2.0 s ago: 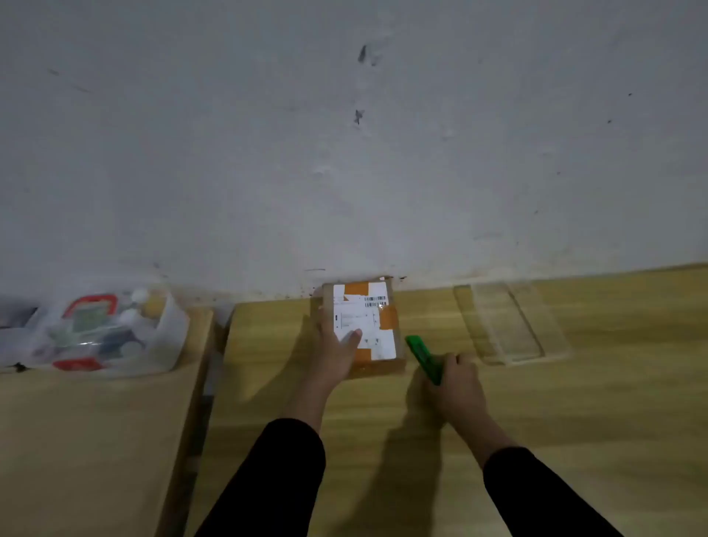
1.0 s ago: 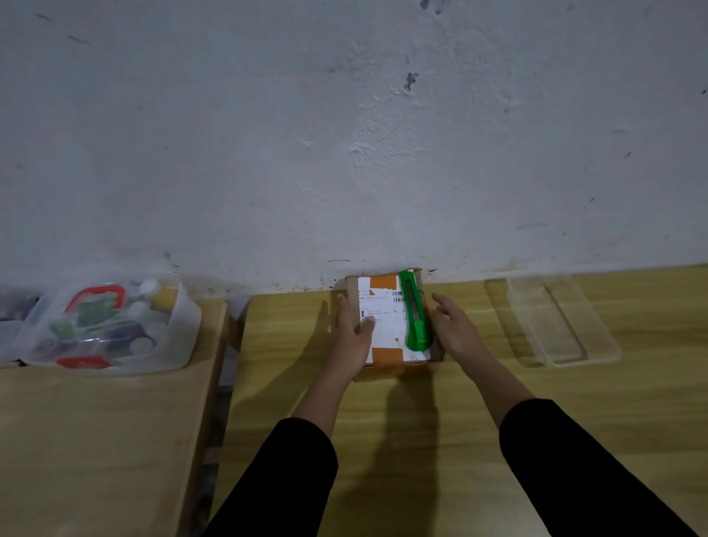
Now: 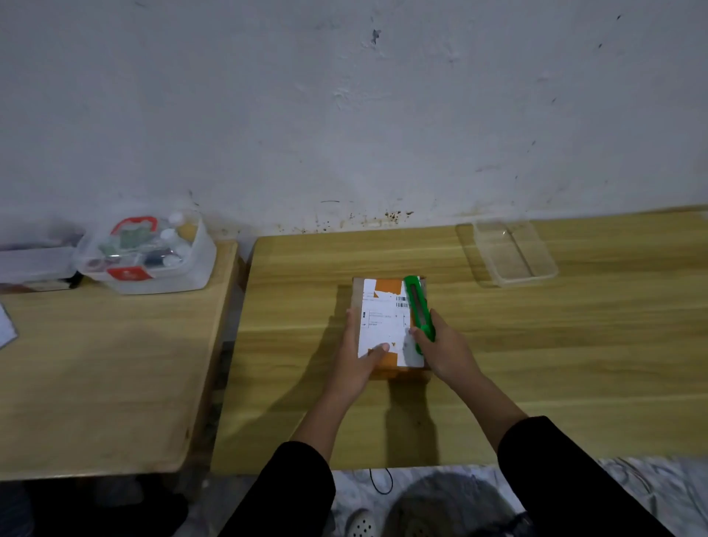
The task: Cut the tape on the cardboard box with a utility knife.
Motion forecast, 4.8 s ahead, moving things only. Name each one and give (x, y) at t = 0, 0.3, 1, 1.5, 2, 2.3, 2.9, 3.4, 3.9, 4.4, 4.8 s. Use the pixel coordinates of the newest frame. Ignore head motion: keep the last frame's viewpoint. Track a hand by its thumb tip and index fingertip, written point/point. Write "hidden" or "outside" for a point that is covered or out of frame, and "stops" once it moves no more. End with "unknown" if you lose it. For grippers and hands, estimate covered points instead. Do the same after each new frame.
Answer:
cardboard box with orange tape: (391, 326) (373, 320) (356, 304) (357, 303) (359, 301) (360, 301) (359, 301) (360, 300) (357, 299) (365, 303) (386, 300)
green utility knife: (420, 313) (432, 294) (410, 281) (416, 281) (420, 276) (420, 277) (413, 274) (410, 273) (429, 299) (441, 293) (450, 296)
left hand: (387, 347)/(351, 311) (354, 326)/(336, 295) (320, 293)/(301, 278) (319, 291)/(302, 275) (319, 286)/(306, 270) (319, 285)/(305, 269) (316, 284)/(302, 269) (315, 285)/(302, 272) (310, 287)/(301, 274) (332, 299)/(322, 276) (382, 313)/(352, 286)
right hand: (411, 326)/(420, 316) (433, 313)/(434, 304) (413, 286)/(420, 271) (418, 289)/(417, 282) (420, 283)/(423, 257) (423, 285)/(423, 267) (418, 278)/(412, 262) (416, 276)/(401, 266) (436, 302)/(428, 289) (448, 299)/(446, 283) (456, 303)/(455, 287)

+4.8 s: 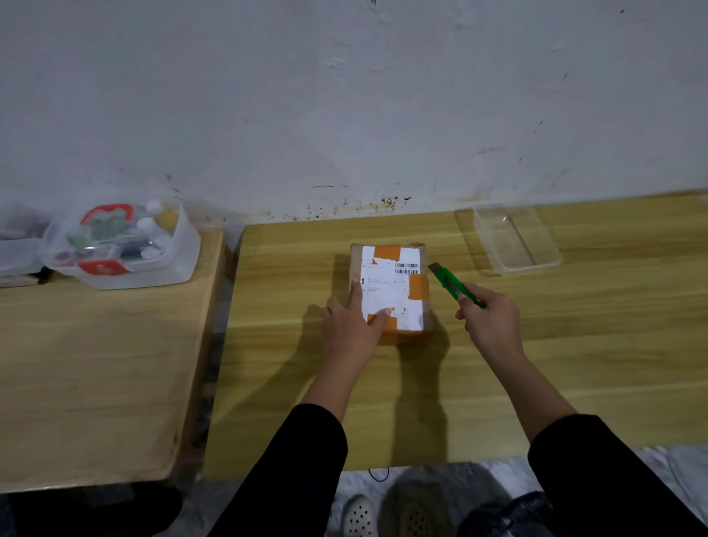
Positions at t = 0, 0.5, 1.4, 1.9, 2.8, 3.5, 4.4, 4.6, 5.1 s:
cardboard box with orange tape: (389, 291) (393, 291) (395, 292) (396, 291) (397, 291) (399, 301) (404, 291) (395, 287) (399, 293)
green utility knife: (457, 287) (458, 287) (466, 317) (476, 302) (464, 296) (495, 313) (497, 309) (496, 310) (491, 310)
left hand: (386, 306)/(353, 277) (393, 306)/(357, 275) (388, 304)/(353, 277) (392, 303)/(354, 277) (393, 303)/(355, 279) (395, 315)/(378, 281) (413, 303)/(402, 273) (410, 298)/(390, 273) (421, 309)/(398, 277)
right hand: (464, 295)/(462, 277) (464, 292)/(464, 276) (478, 324)/(465, 312) (486, 309)/(478, 295) (476, 302)/(464, 290) (509, 322)/(496, 304) (508, 317)/(502, 301) (508, 318)/(500, 301) (504, 318)/(493, 300)

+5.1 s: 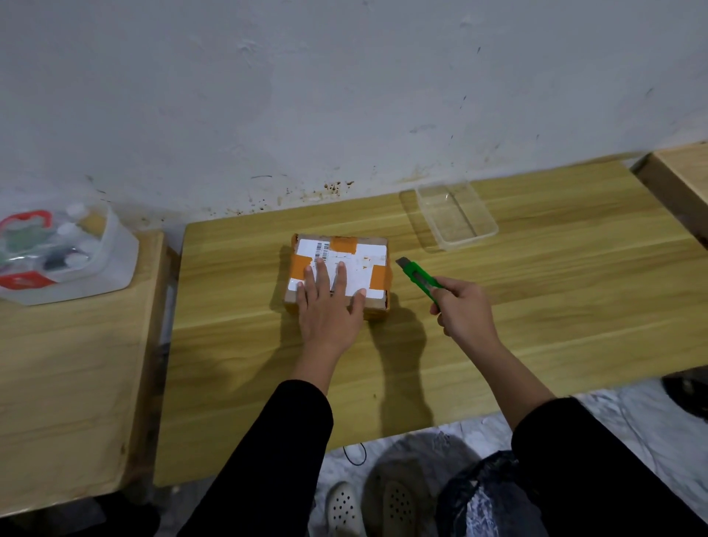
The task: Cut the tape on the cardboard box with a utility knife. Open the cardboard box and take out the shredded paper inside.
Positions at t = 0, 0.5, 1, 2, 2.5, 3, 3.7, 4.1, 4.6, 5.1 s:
cardboard box with orange tape: (338, 275) (340, 275) (341, 275) (306, 277) (307, 255) (316, 240) (320, 242) (322, 241) (303, 297) (306, 303)
green utility knife: (425, 281) (417, 278) (409, 283) (401, 282) (373, 249) (382, 230) (361, 205) (356, 221) stops
left hand: (360, 288)/(337, 259) (365, 287)/(339, 261) (366, 288)/(339, 261) (290, 292)/(265, 267) (274, 261)/(256, 243) (286, 244)/(274, 220) (285, 243)/(274, 221) (296, 258)/(275, 243) (243, 282)/(235, 270) (251, 283)/(245, 268)
right hand: (436, 287)/(427, 271) (426, 281)/(420, 268) (418, 284)/(412, 298) (411, 287)/(410, 273) (385, 264)/(387, 248) (392, 243)/(395, 230) (370, 215)/(380, 206) (344, 196)/(338, 187) (349, 306)/(363, 311) (339, 324)/(337, 318)

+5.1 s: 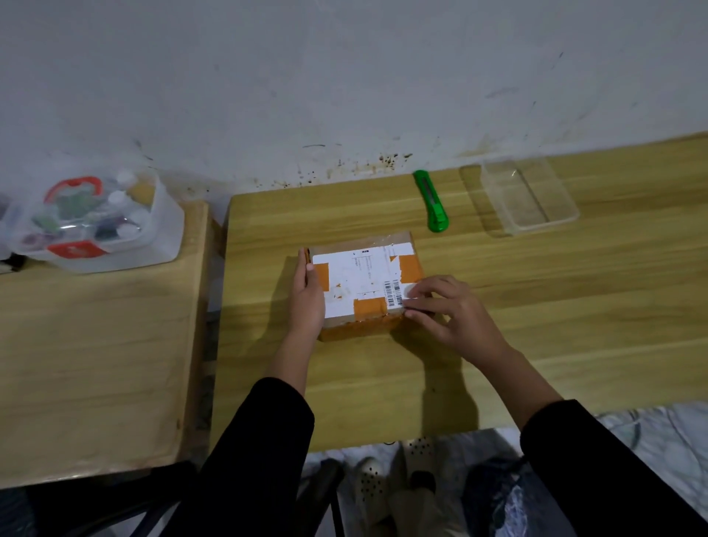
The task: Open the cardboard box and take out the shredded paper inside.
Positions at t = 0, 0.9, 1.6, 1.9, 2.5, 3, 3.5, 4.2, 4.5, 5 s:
cardboard box with orange tape: (363, 285) (370, 289) (375, 270) (379, 274) (388, 265) stops
white shredded paper: hidden (379, 297) (379, 297) (379, 297) (387, 288) (385, 295) (384, 300) (387, 292) (382, 281) (468, 251)
left hand: (311, 261)/(302, 244) (312, 273)/(307, 255) (338, 229)/(316, 191) (343, 229)/(323, 196) (382, 289)/(370, 242) (391, 317)/(376, 262) (388, 314)/(375, 276) (380, 302)/(378, 270) (371, 291)/(372, 247) (475, 269)/(476, 221)
right hand: (407, 311)/(403, 305) (412, 269)/(409, 273) (406, 199)/(415, 162) (417, 220)/(422, 190) (401, 299)/(397, 238) (395, 312)/(380, 247) (396, 305)/(381, 263) (397, 303)/(388, 260) (392, 302)/(386, 250) (481, 271)/(478, 213)

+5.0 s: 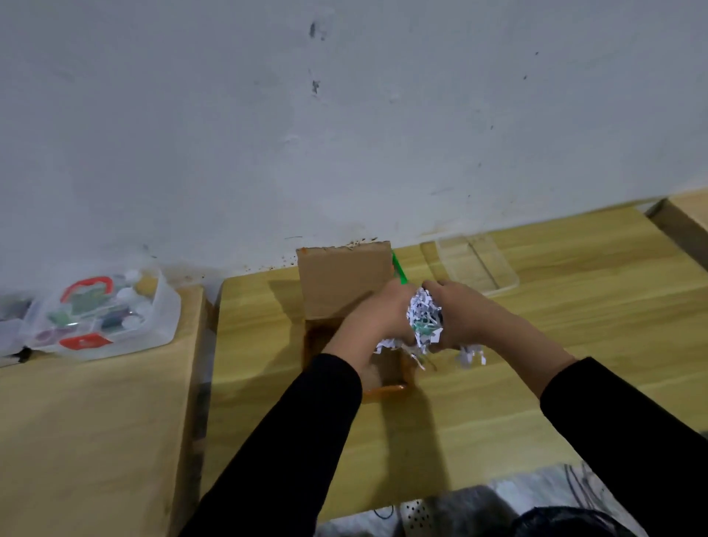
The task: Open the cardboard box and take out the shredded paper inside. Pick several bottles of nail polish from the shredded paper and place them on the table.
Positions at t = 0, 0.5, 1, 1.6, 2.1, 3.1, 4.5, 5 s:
white shredded paper: (425, 320) (474, 358) (472, 355) (478, 359) (482, 352) (496, 355) (502, 362) (502, 362)
mint green nail polish pack: hidden hidden hidden (475, 371) (472, 371) (547, 304) (551, 300) (551, 300)
mint green nail polish twin pack: hidden hidden hidden hidden (471, 339) (471, 339) (490, 338) (503, 338)
left hand: (419, 343)/(419, 301) (462, 375)/(460, 340) (457, 365)/(450, 323) (444, 339)/(434, 320) (451, 344)/(456, 326) (454, 346)/(454, 323) (450, 348)/(432, 326) (451, 349)/(436, 326)
right hand: (422, 346)/(417, 296) (470, 380)/(470, 338) (487, 373)/(481, 327) (520, 363)/(519, 353) (481, 377)/(472, 360) (552, 314)/(566, 290) (515, 350)/(513, 334) (507, 341)/(502, 324)

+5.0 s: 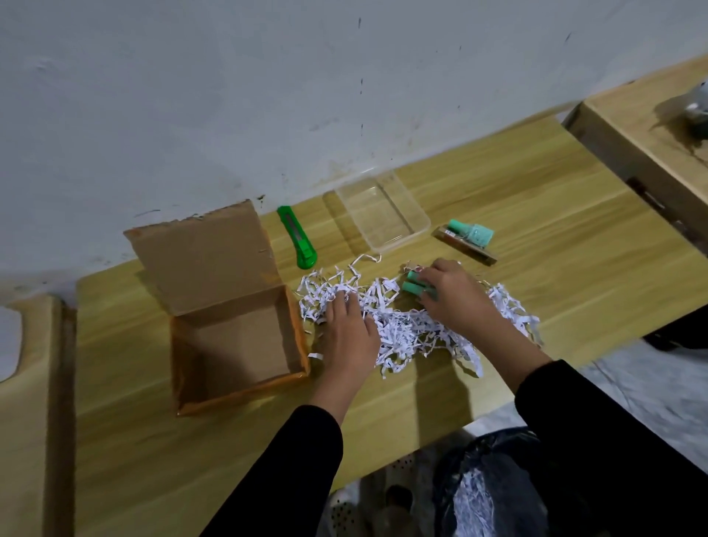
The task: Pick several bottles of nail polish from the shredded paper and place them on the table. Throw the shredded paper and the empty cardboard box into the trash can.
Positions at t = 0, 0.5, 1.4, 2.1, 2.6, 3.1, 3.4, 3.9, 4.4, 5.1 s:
white shredded paper: (406, 326) (406, 326) (406, 326) (412, 324) (415, 324) (411, 319) (411, 321) (611, 341) outside outside
mint green nail polish twin pack: (425, 286) (424, 280) (467, 240) (453, 258) stops
left hand: (365, 311)/(349, 287) (368, 313)/(353, 289) (368, 311)/(355, 289) (380, 308)/(371, 285) (404, 331)/(390, 292) (399, 327)/(387, 321) (401, 326)/(392, 309) (565, 327)/(553, 301) outside outside/(649, 521)
right hand: (425, 290)/(420, 272) (416, 282)/(417, 273) (472, 238)/(475, 226) (450, 279)/(453, 266) (416, 342)/(427, 292) (413, 336)/(416, 318) (418, 328)/(416, 312) (596, 339)/(601, 318) outside outside

